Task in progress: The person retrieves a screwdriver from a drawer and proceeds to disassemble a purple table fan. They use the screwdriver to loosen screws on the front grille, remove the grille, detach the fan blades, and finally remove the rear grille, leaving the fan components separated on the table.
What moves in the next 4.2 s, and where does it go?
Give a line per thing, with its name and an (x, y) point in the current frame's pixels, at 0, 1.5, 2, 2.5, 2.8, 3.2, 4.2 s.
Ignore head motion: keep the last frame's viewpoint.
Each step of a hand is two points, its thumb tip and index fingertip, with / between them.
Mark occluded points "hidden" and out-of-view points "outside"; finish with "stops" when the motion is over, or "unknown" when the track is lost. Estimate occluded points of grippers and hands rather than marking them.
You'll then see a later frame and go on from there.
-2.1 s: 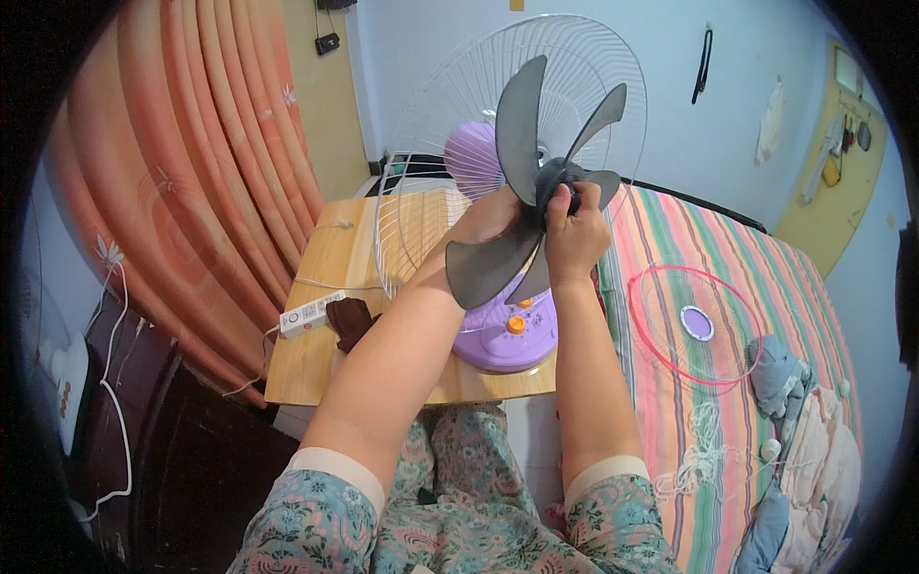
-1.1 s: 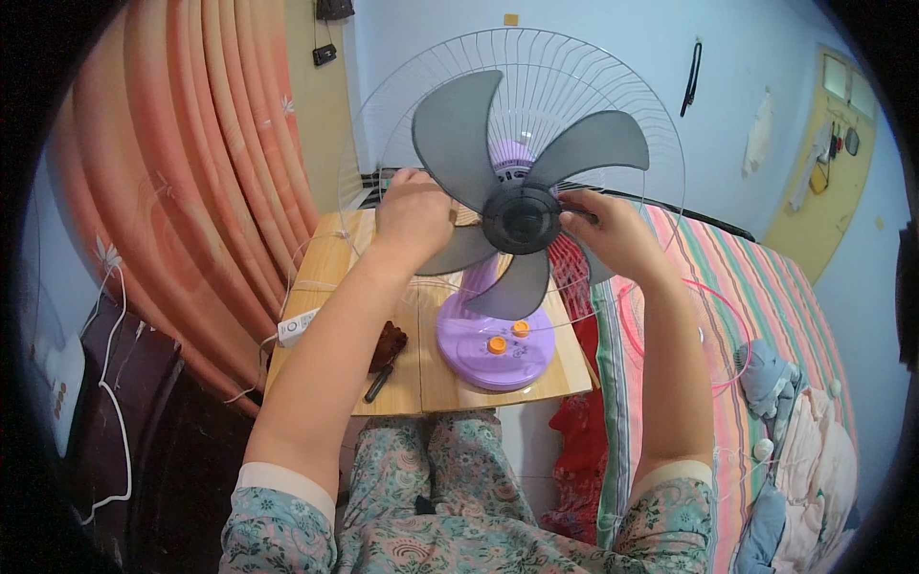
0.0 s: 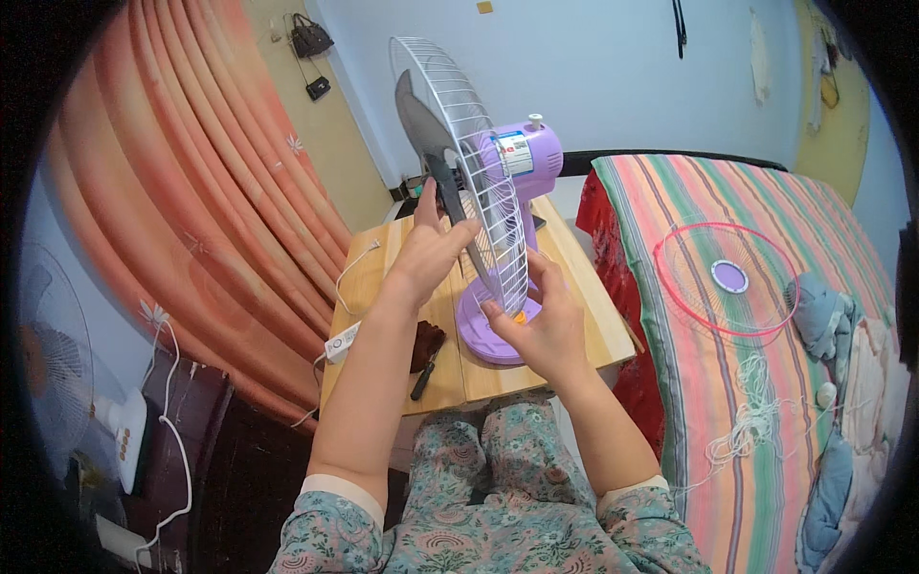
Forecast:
dark gray fan blades: (442, 175) (423, 215) (430, 196) (431, 189) (434, 183) (423, 205) (440, 214)
left hand: (474, 219)/(434, 182) (432, 273)/(416, 217) (447, 277)/(427, 215) (447, 286)/(434, 218) (448, 296)/(435, 226) (430, 316)/(426, 255) (413, 206)/(431, 215)
right hand: (490, 305)/(525, 251) (463, 357)/(508, 294) (478, 359)/(519, 294) (555, 194)/(575, 165) (545, 146)/(552, 138) (552, 186)/(563, 151) (553, 191)/(563, 160)

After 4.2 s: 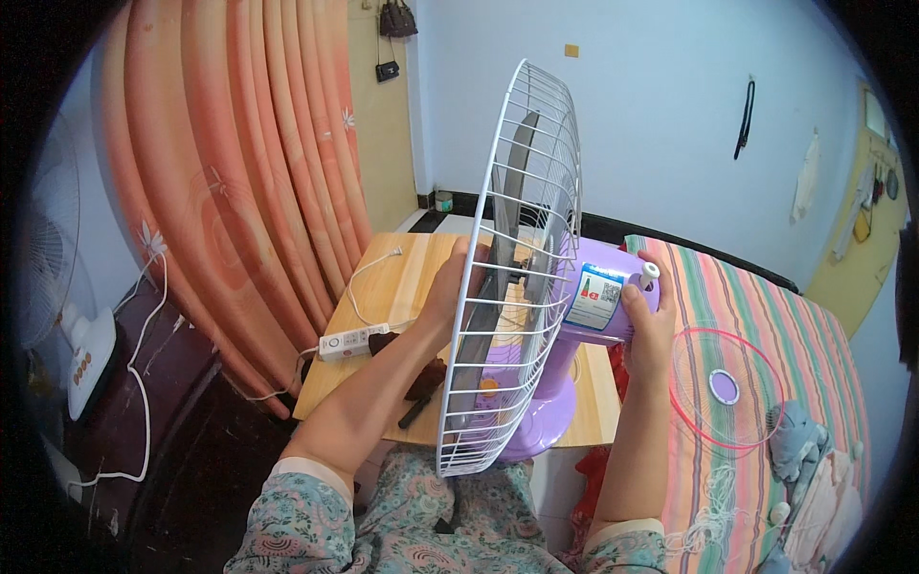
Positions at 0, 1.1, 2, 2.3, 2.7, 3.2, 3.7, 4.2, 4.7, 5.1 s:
purple table fan with white wire grille: (553, 301) (555, 293) (542, 299) (544, 300) (563, 288) (572, 277) (577, 279) (563, 286) (555, 290) (541, 294)
dark gray fan blades: (497, 261) (509, 247) (481, 244) (495, 236) (512, 239) (530, 228) (527, 249) (508, 248) (500, 237) (485, 251)
left hand: (473, 244)/(486, 258) (496, 215)/(483, 259) (485, 213)/(497, 226) (498, 214)/(494, 241) (501, 213)/(499, 216) (554, 253)/(516, 205) (535, 280)/(521, 211) (508, 303)/(513, 243) (514, 260)/(496, 211) (502, 230)/(485, 216)
right hand: (626, 288)/(638, 255) (631, 260)/(637, 237) (623, 237)/(625, 221) (626, 236)/(626, 220) (610, 210)/(621, 215) (624, 217)/(622, 223) (627, 220)/(618, 221) (618, 222)/(607, 221) stops

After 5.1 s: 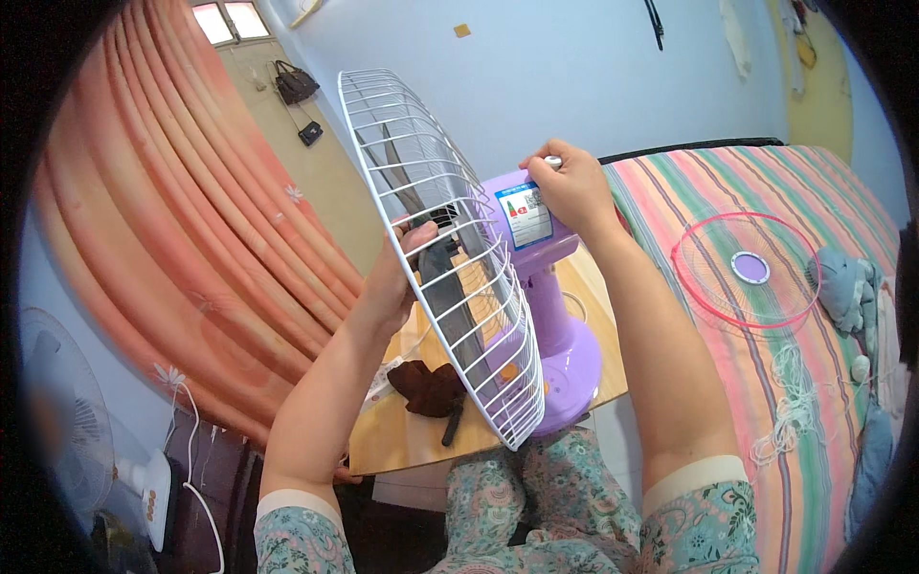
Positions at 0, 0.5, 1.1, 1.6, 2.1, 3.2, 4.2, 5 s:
purple table fan with white wire grille: (503, 265) (502, 265) (494, 262) (499, 261) (502, 263) (506, 262) (529, 245) (501, 262)
dark gray fan blades: (431, 251) (425, 250) (416, 261) (426, 265) (425, 255) (432, 258) (456, 248) (463, 250)
left hand: (430, 226)/(420, 220) (438, 251)/(418, 225) (443, 268)/(413, 220) (460, 290)/(423, 229) (458, 287)/(419, 227) (465, 301)/(427, 239) (493, 281)/(432, 216) (478, 281)/(447, 249)
right hand: (536, 166)/(534, 166) (535, 170)/(533, 172) (535, 171)/(537, 174) (537, 170)/(539, 174) (538, 170)/(539, 174) (536, 171)/(538, 175) (553, 157)/(545, 163) (481, 295)/(455, 202)

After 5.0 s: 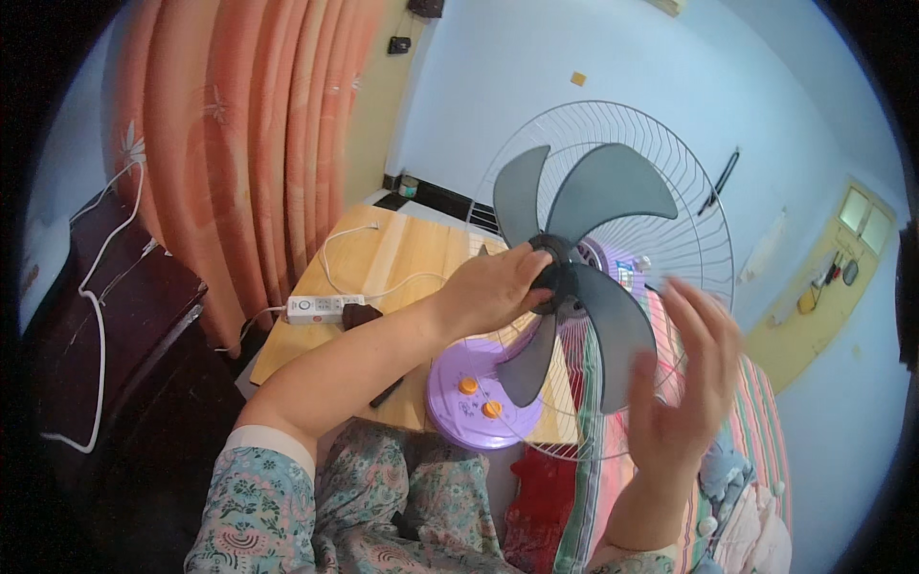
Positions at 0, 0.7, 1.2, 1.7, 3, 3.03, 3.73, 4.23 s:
purple table fan with white wire grille: (574, 298) (579, 297) (580, 303) (584, 299) (592, 292) (590, 294) (584, 302) (597, 285)
dark gray fan blades: (553, 268) (561, 278) (562, 279) (571, 280) (583, 278) (583, 279) (604, 289) (620, 283)
left hand: (541, 296)/(545, 259) (554, 294)/(548, 263) (562, 281)/(542, 258) (560, 308)/(572, 272) (578, 291)/(564, 262) (580, 296)/(566, 264) (529, 229)/(498, 177) (503, 231)/(501, 225)
right hand: (667, 337)/(695, 286) (620, 325)/(619, 297) (623, 330)/(617, 296) (635, 323)/(632, 299) (649, 312)/(645, 293) (654, 313)/(650, 293) (676, 315)/(671, 293) (675, 284)/(675, 273)

